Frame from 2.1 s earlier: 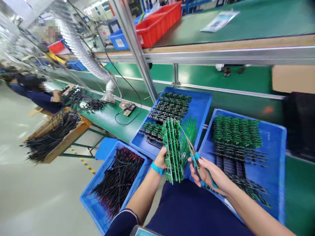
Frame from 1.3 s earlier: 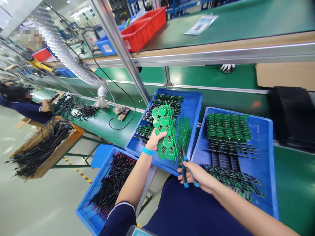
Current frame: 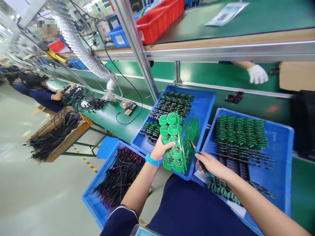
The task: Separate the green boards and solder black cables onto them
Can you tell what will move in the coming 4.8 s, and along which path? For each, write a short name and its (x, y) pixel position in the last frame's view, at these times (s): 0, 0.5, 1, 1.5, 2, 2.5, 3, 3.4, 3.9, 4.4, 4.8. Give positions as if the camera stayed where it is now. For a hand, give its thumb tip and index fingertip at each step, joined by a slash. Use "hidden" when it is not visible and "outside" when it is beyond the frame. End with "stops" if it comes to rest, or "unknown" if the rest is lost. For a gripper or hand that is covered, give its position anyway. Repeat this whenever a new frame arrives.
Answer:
blue-handled pliers: (198, 153) (197, 153) (198, 158) (194, 158) (195, 157) (193, 166) (241, 184) outside outside outside outside
stack of green circuit board panels: (173, 142) (176, 143) (177, 150) (169, 144) (173, 146) (176, 151) (192, 145) (254, 171) (242, 170) (241, 174) (241, 174)
left hand: (174, 143)/(169, 133) (179, 145)/(174, 134) (177, 149)/(176, 139) (172, 145)/(167, 135) (178, 147)/(172, 136) (175, 149)/(174, 141) (198, 155)/(190, 137) (246, 173)/(253, 168) (246, 179)/(242, 166) (246, 165)/(245, 155) (241, 152)/(240, 146)
right hand: (194, 154)/(195, 158) (197, 159)/(194, 159) (201, 162)/(192, 163) (194, 162)/(193, 163) (194, 163)/(191, 164) (198, 169)/(188, 168) (246, 192)/(236, 187) outside outside outside/(314, 231) outside

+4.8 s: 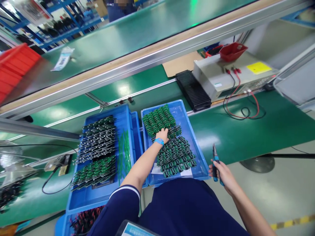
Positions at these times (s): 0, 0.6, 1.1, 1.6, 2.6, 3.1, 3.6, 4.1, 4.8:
blue-handled pliers: (216, 159) (195, 136) (179, 123) (159, 128) (118, 179) (117, 185) (126, 175) (108, 185) (120, 181)
stack of green circuit board panels: (161, 127) (169, 131) (167, 131) (134, 147) (102, 184) (108, 188) (95, 189) (102, 187) (100, 192)
left hand: (169, 136)/(167, 132) (168, 135)/(167, 131) (167, 135)/(166, 131) (133, 147)/(134, 142) (101, 187)/(104, 173) (104, 187)/(114, 179) (90, 190)/(104, 181) (96, 186)/(108, 179) (99, 187)/(107, 178)
right hand: (213, 161)/(211, 162) (191, 137)/(190, 135) (176, 126)/(175, 123) (158, 134)/(158, 130) (116, 188)/(120, 180) (114, 192)/(121, 192) (121, 172)/(127, 177) (105, 192)/(112, 192) (116, 188)/(122, 184)

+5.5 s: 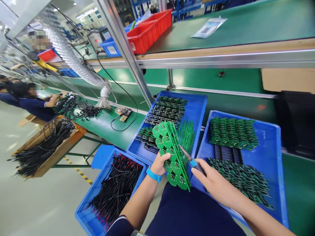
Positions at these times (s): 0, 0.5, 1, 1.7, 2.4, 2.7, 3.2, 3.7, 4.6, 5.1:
blue-handled pliers: (193, 163) (193, 168) (195, 167) (198, 178) (196, 168) (197, 171) (199, 174) (197, 178) (194, 172) (196, 174)
stack of green circuit board panels: (172, 155) (174, 162) (174, 158) (173, 158) (172, 152) (172, 152) (172, 152) (175, 157) (171, 154) (170, 153)
left hand: (170, 155)/(171, 146) (169, 156)/(175, 157) (170, 153)/(173, 155) (169, 152)/(174, 151) (172, 150)/(172, 146) (172, 150)/(172, 146) (173, 151)/(172, 148) (171, 152)/(177, 151) (170, 152)/(169, 147) (169, 153)/(170, 147)
right hand: (193, 169)/(190, 166) (192, 175)/(189, 174) (195, 172)/(195, 175) (201, 186)/(195, 187) (197, 175)/(196, 178) (199, 178)/(197, 179) (200, 181)/(198, 181) (197, 184)/(193, 183) (196, 180)/(194, 180) (197, 183)/(194, 182)

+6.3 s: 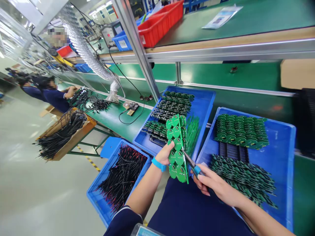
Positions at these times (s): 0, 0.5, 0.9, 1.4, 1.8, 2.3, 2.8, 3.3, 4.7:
blue-handled pliers: (196, 170) (196, 157) (201, 151) (202, 152) (197, 154) outside outside outside outside
stack of green circuit board panels: (177, 148) (168, 145) (176, 152) (178, 153) (168, 152) (254, 147) (243, 155) (240, 158) (240, 158)
left hand: (173, 142)/(179, 143) (169, 142)/(170, 139) (180, 149)/(177, 142) (181, 151)/(178, 143) (170, 148)/(170, 143) (239, 158)/(233, 143) (243, 159)/(244, 148) (242, 142)/(242, 131) (238, 140)/(237, 135)
right hand: (198, 175)/(194, 176) (198, 160)/(193, 164) (201, 156)/(197, 157) (202, 157)/(201, 161) (199, 156)/(193, 159) outside/(297, 197) outside outside outside

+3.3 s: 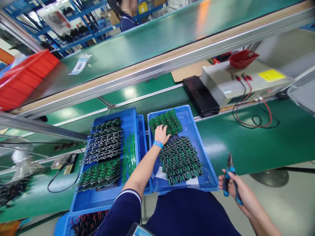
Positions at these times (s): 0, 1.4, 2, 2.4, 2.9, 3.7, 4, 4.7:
blue-handled pliers: (230, 170) (234, 182) (207, 166) (143, 176) (122, 202) (128, 196) (125, 202) (125, 192)
stack of green circuit board panels: (167, 128) (170, 133) (150, 141) (123, 176) (105, 204) (106, 207) (105, 206) (104, 203)
left hand: (171, 136)/(167, 128) (169, 135)/(167, 131) (154, 146)/(147, 137) (120, 182)/(126, 170) (100, 217)/(114, 196) (105, 219)/(106, 192) unknown
right hand: (227, 172)/(222, 171) (229, 184)/(225, 184) (207, 171)/(201, 169) (143, 184)/(142, 173) (118, 217)/(123, 195) (126, 210)/(130, 192) (121, 214)/(125, 200) (123, 199)/(129, 190)

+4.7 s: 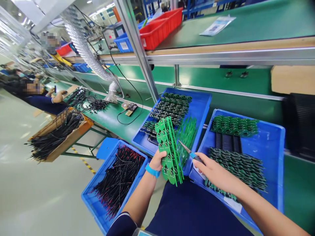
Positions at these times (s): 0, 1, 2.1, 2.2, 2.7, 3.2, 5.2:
blue-handled pliers: (192, 155) (196, 154) (197, 151) (195, 153) (196, 156) (194, 162) (196, 151)
stack of green circuit board panels: (169, 150) hidden (173, 156) (171, 152) (175, 150) (178, 153) (170, 152)
right hand: (195, 160)/(192, 156) (196, 155)/(189, 158) (198, 150)/(190, 153) (198, 151)/(191, 156) (197, 160)/(196, 167) (199, 164)/(191, 166) (198, 156)/(194, 160)

